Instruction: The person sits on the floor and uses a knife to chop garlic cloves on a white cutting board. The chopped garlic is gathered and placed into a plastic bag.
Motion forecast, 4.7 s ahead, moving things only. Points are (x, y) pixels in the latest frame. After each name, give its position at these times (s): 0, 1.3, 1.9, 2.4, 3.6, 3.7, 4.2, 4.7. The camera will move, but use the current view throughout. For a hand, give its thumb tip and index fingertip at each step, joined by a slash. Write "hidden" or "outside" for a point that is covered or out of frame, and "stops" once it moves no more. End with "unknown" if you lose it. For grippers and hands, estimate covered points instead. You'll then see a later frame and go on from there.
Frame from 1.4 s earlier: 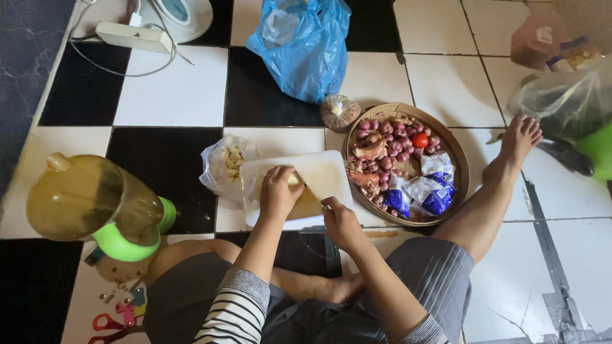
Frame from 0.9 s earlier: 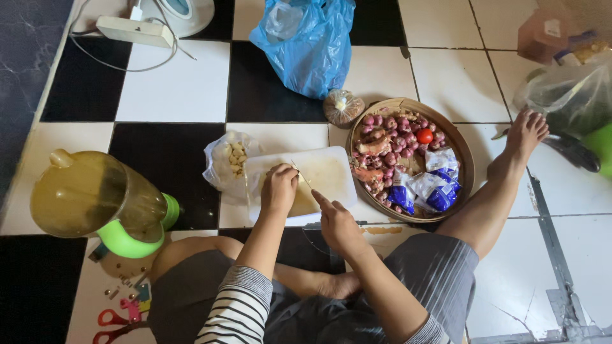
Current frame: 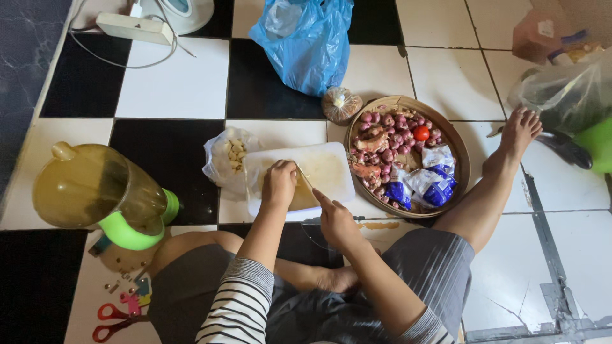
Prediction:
small kitchen knife: (309, 184) (303, 180) (300, 179) (296, 177) (299, 185) (298, 183) (302, 183) (294, 179)
right hand: (323, 210)/(313, 191) (318, 206)/(308, 189) (314, 204)/(304, 187) (309, 203)/(300, 186) (318, 207)/(306, 189) (315, 206)/(303, 189) (318, 209)/(308, 191) (308, 204)/(298, 188)

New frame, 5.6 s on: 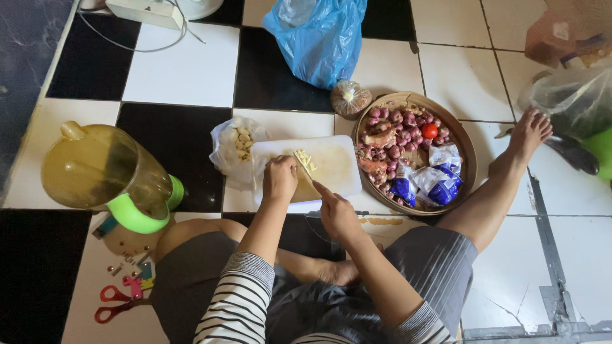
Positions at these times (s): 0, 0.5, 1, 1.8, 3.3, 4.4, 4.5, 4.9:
small kitchen knife: (309, 177) (303, 173) (299, 170) (307, 177) (308, 175) (325, 168) (329, 170) (338, 176)
peeled garlic pieces: (302, 161) (301, 163) (301, 163) (305, 163) (305, 162) (313, 161) (314, 155) (315, 155)
left hand: (293, 169)/(294, 170) (291, 169)/(292, 170) (291, 169)/(292, 170) (296, 171)/(296, 166) (293, 168)/(294, 169) (307, 173)/(310, 169) (310, 175)/(318, 168) (301, 177)/(319, 163)
right hand: (325, 201)/(314, 183) (318, 198)/(308, 182) (314, 194)/(304, 177) (325, 202)/(312, 184) (324, 201)/(314, 183) (339, 191)/(334, 178) (340, 192)/(336, 181) (357, 196)/(353, 187)

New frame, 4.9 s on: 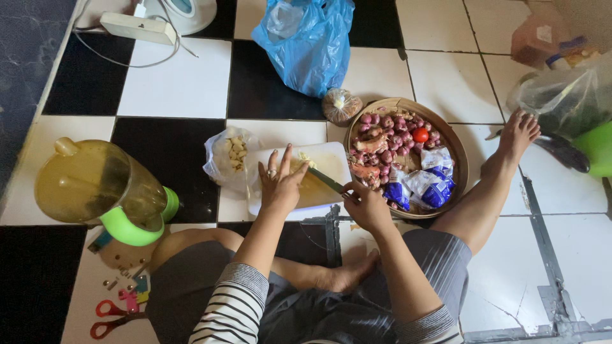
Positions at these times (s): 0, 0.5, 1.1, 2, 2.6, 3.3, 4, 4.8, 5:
small kitchen knife: (328, 181) (318, 181) (307, 180) (303, 181) (301, 180) (299, 178) (298, 177) (298, 176) (302, 173)
peeled garlic pieces: (304, 161) (291, 176) (300, 168) stops
left hand: (291, 184)/(309, 169) (283, 178)/(280, 165) (294, 180)/(290, 170) (292, 175)/(292, 175) (288, 176)/(290, 178) (289, 177)/(288, 179) (287, 177)/(287, 179) (289, 174)/(291, 174) (283, 176)/(284, 172)
right hand: (347, 201)/(343, 192) (333, 203)/(329, 192) (322, 203)/(317, 190) (322, 206)/(311, 190) (316, 204)/(306, 187) (315, 202)/(305, 187) (315, 203)/(305, 187) (314, 202)/(303, 185) (319, 201)/(309, 183)

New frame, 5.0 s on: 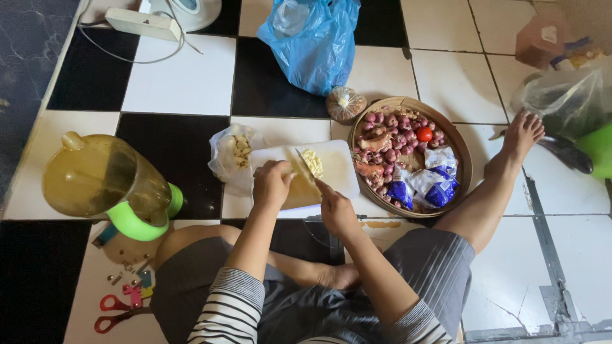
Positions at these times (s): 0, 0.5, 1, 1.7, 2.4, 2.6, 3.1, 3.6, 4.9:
small kitchen knife: (309, 170) (300, 174) (300, 176) (299, 174) (311, 178) (325, 171) (332, 176) (330, 178) (302, 173)
left hand: (289, 174)/(290, 169) (295, 177)/(297, 175) (295, 175)/(293, 177) (290, 172)/(293, 177) (292, 174)/(294, 176) (296, 182)/(315, 161) (293, 178)/(318, 155) (305, 184)/(331, 164) (294, 175)/(296, 172)
right hand: (325, 198)/(315, 180) (314, 199)/(305, 182) (317, 202)/(307, 186) (315, 200)/(305, 183) (326, 199)/(316, 181) (338, 189)/(333, 176) (351, 195)/(344, 190) (339, 192)/(342, 176) (317, 199)/(308, 183)

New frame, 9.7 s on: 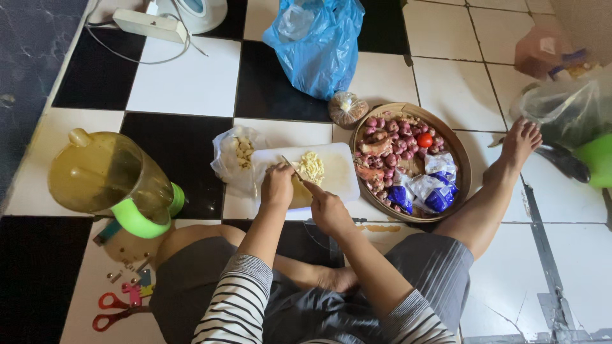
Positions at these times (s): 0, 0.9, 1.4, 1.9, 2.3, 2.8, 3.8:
small kitchen knife: (297, 176) (296, 180) (295, 179) (297, 181) (309, 179) (330, 187) (343, 172)
left hand: (291, 174)/(291, 176) (289, 176)/(290, 177) (287, 176)/(290, 177) (287, 176)/(289, 175) (289, 177)/(293, 176) (301, 188)/(326, 170) (291, 178)/(291, 162)
right hand: (314, 198)/(303, 184) (313, 203)/(303, 187) (309, 202)/(300, 185) (316, 205)/(305, 189) (328, 207)/(317, 192) (343, 200)/(348, 182) (351, 191)/(349, 186)

